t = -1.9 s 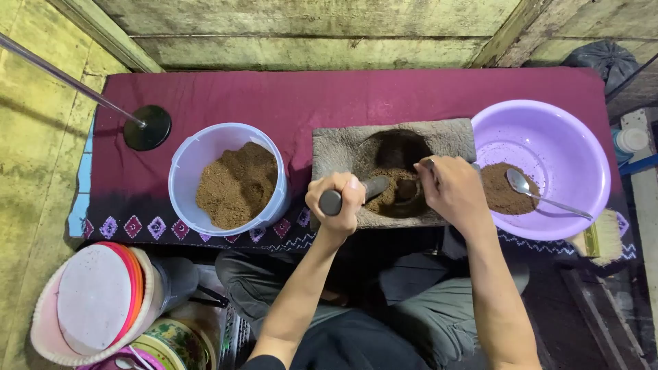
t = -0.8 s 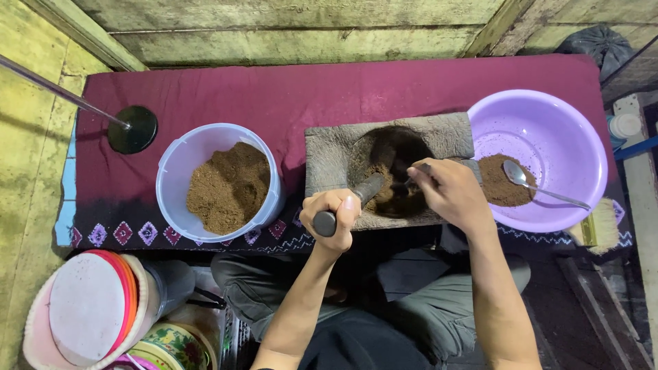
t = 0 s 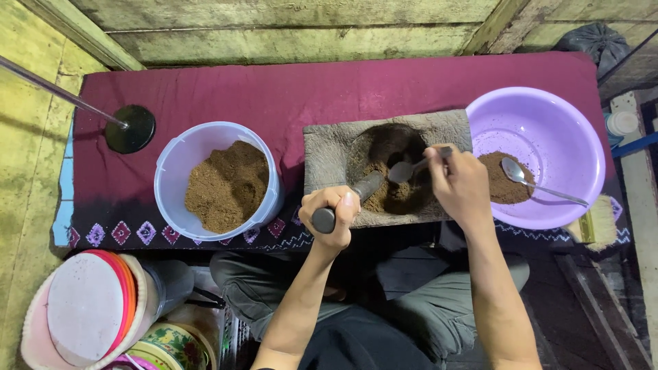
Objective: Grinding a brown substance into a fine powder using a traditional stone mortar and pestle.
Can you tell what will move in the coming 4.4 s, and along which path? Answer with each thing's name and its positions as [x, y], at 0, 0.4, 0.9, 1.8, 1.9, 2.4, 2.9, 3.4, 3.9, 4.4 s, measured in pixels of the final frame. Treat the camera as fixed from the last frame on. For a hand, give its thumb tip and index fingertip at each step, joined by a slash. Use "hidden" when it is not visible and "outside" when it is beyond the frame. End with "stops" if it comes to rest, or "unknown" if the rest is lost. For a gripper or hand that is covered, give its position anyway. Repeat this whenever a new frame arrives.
dark cylindrical pestle: [353, 197] [349, 192] [347, 189] [340, 205] [343, 201] [362, 208] [360, 202] [362, 210] [360, 210] [374, 204]
small dark measuring spoon: [421, 163] [421, 167] [419, 172] [406, 174] [409, 159] [415, 164] [410, 175] [412, 176] [416, 177] [415, 169]
left hand: [353, 191]/[342, 222] [346, 181]/[337, 212] [336, 175]/[330, 207] [345, 209]/[330, 243] [356, 202]/[342, 232] [372, 221]/[356, 254] [367, 222]/[355, 237] [366, 245]/[349, 261] [361, 231]/[351, 246] [390, 209]/[378, 237]
right hand: [429, 152]/[427, 154] [428, 154]/[425, 161] [424, 162]/[420, 166] [411, 168]/[408, 168] [414, 160]/[412, 161] [424, 162]/[417, 162] [411, 178]/[410, 172] [410, 176]/[410, 171] [417, 174]/[418, 169] [413, 159]/[413, 159]

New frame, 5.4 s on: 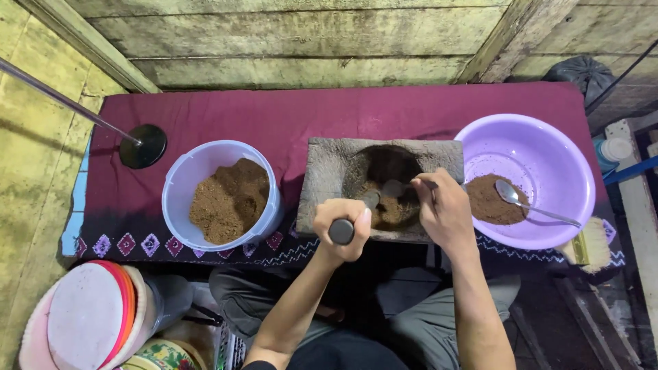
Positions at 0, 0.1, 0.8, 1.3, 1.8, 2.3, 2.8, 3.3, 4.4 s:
dark cylindrical pestle: [358, 213] [358, 212] [337, 209] [335, 211] [337, 215] [335, 212] [342, 211] [343, 202] [346, 206]
small dark measuring spoon: [411, 186] [411, 193] [397, 188] [399, 177] [397, 181] [399, 182] [400, 224] [398, 208] [401, 203]
left hand: [366, 211]/[355, 235] [367, 210]/[357, 233] [342, 205]/[329, 238] [339, 206]/[327, 238] [340, 208]/[328, 239] [339, 206]/[328, 235] [348, 203]/[335, 232] [350, 197]/[336, 228] [355, 204]/[342, 230]
right hand: [418, 181]/[412, 186] [416, 184]/[413, 190] [405, 187]/[395, 188] [412, 179]/[397, 177] [411, 178]/[399, 180] [409, 182]/[402, 183] [412, 222]/[405, 226] [407, 209]/[401, 203] [412, 201]/[401, 199]

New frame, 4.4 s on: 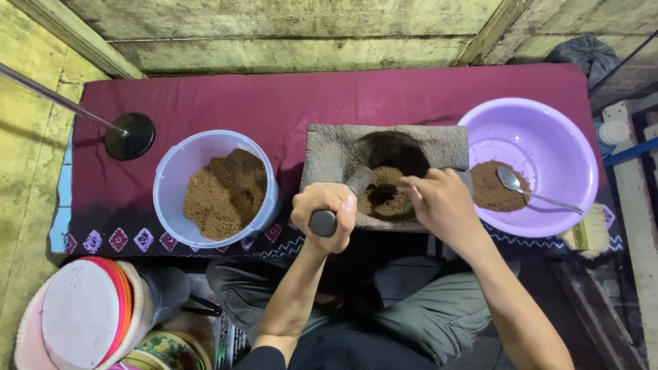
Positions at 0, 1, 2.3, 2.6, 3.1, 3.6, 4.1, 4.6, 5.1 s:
dark cylindrical pestle: [344, 196] [364, 202] [363, 230] [371, 208] [361, 200] [359, 198] [354, 206] [356, 227] [341, 213]
small dark measuring spoon: [400, 189] [401, 169] [405, 169] [401, 166] [410, 160] [406, 162] [409, 166] [408, 168] [403, 180]
left hand: [354, 194]/[341, 222] [383, 200]/[370, 227] [365, 262]/[350, 276] [385, 204]/[369, 228] [363, 198]/[351, 221] [370, 191]/[355, 209] [358, 209]/[350, 204] [361, 255]/[343, 268] [346, 226]/[326, 259]
right hand: [411, 187]/[400, 185] [413, 164]/[403, 165] [409, 173]/[405, 163] [415, 164]/[400, 166] [420, 161]/[415, 162] [419, 163]/[410, 166] [421, 165]/[414, 166] [421, 173]/[416, 159] [411, 172]/[407, 174]

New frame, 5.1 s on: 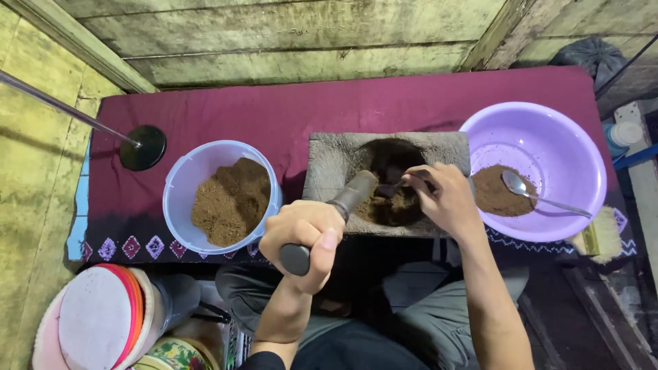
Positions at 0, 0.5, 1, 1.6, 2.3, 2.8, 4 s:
dark cylindrical pestle: [334, 214] [348, 205] [353, 206] [346, 211] [339, 216] [354, 219] [356, 212]
left hand: [338, 226]/[320, 259] [360, 207]/[337, 231] [362, 197]/[347, 222] [356, 213]/[340, 241] [347, 218]/[331, 252] [363, 228]/[347, 252] [367, 221]/[351, 250]

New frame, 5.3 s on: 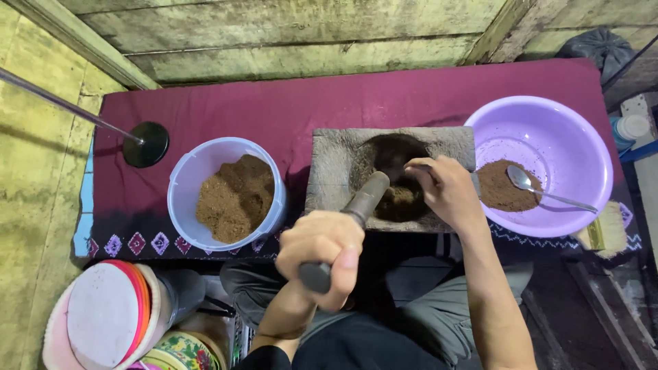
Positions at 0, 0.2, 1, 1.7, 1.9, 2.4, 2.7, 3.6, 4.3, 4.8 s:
dark cylindrical pestle: [351, 222] [365, 208] [353, 195] [345, 200] [361, 197] [352, 210] [365, 198] [357, 200] [350, 198] [354, 196]
left hand: [354, 248]/[341, 263] [380, 202]/[364, 229] [366, 190]/[350, 199] [349, 210]/[329, 244] [374, 198]/[348, 219] [356, 227]/[336, 258] [376, 191]/[361, 214] [363, 199]/[349, 220] [342, 188]/[335, 216] [350, 190]/[342, 215]
right hand: [413, 173]/[408, 168] [410, 167]/[404, 170] [409, 178]/[407, 182] [409, 175]/[406, 176] [425, 163]/[419, 164] [417, 164]/[413, 167] [419, 161]/[415, 160] [417, 162]/[416, 167] [417, 160]/[415, 174] [413, 162]/[411, 164]

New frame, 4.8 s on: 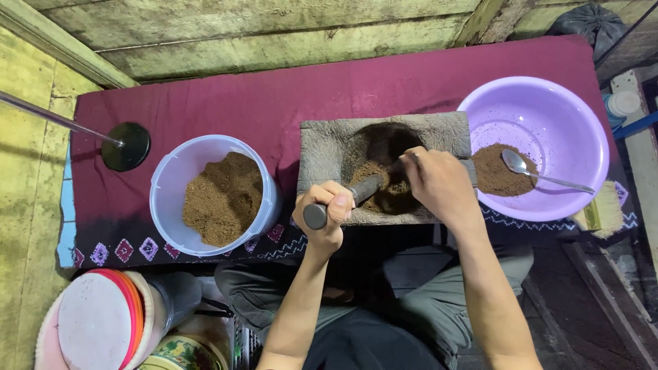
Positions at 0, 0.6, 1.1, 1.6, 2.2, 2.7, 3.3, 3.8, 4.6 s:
dark cylindrical pestle: [349, 197] [343, 200] [342, 202] [343, 202] [337, 196] [338, 189] [326, 185] [333, 198] [341, 203]
small dark measuring spoon: [403, 164] [385, 165] [395, 155] [405, 162] [402, 170] [389, 189] [388, 191] [402, 170] [395, 154]
left hand: [344, 192]/[337, 218] [344, 192]/[336, 216] [344, 194]/[334, 216] [344, 189]/[337, 215] [332, 177]/[332, 212] [330, 172]/[328, 204] [309, 168]/[309, 201] [335, 190]/[325, 215] [349, 205]/[338, 225]
right hand: [409, 157]/[407, 159] [399, 164]/[392, 163] [397, 147]/[400, 145] [408, 157]/[407, 161] [407, 159]/[409, 167] [402, 179]/[397, 184] [400, 188]/[395, 188] [407, 165]/[403, 163] [405, 160]/[402, 160]

